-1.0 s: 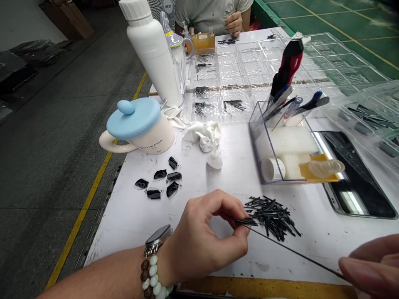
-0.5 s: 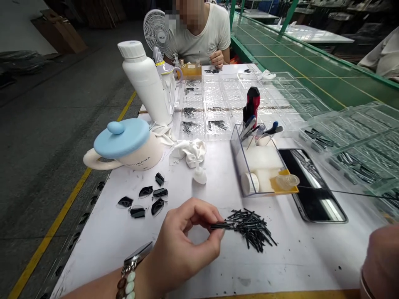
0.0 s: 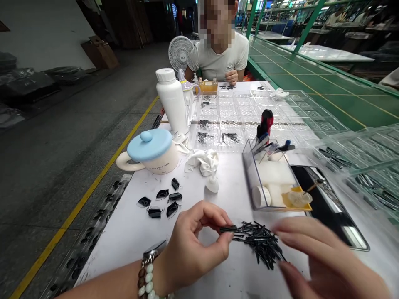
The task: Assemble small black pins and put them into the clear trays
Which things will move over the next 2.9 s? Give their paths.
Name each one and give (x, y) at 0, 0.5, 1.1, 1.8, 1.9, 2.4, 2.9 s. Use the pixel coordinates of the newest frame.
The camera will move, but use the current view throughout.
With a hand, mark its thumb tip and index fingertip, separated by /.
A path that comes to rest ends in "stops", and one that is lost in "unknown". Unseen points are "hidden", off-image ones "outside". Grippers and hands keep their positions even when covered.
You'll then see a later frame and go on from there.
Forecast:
small bunch of black pins: (228, 228) (239, 245) (247, 254) (251, 257) (250, 258) (248, 257) (250, 253)
left hand: (228, 236)/(224, 230) (231, 250)/(234, 250) (236, 261)/(241, 263) (242, 265)/(248, 266) (241, 262)/(247, 268) (242, 264)/(244, 270) (240, 264)/(246, 262)
right hand: (290, 253)/(284, 239) (255, 247)/(246, 246) (263, 256)/(256, 257) (264, 259)/(257, 265) (263, 259)/(257, 262) (260, 263)/(254, 262) (262, 258)/(258, 257)

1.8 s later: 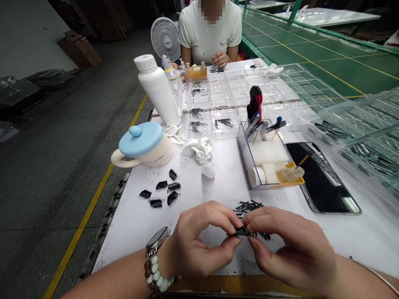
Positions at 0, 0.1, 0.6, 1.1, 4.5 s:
left hand: (236, 240)/(239, 239) (236, 238)/(239, 241) (236, 239)/(237, 244) (235, 239)/(238, 237) (214, 251)/(236, 258)

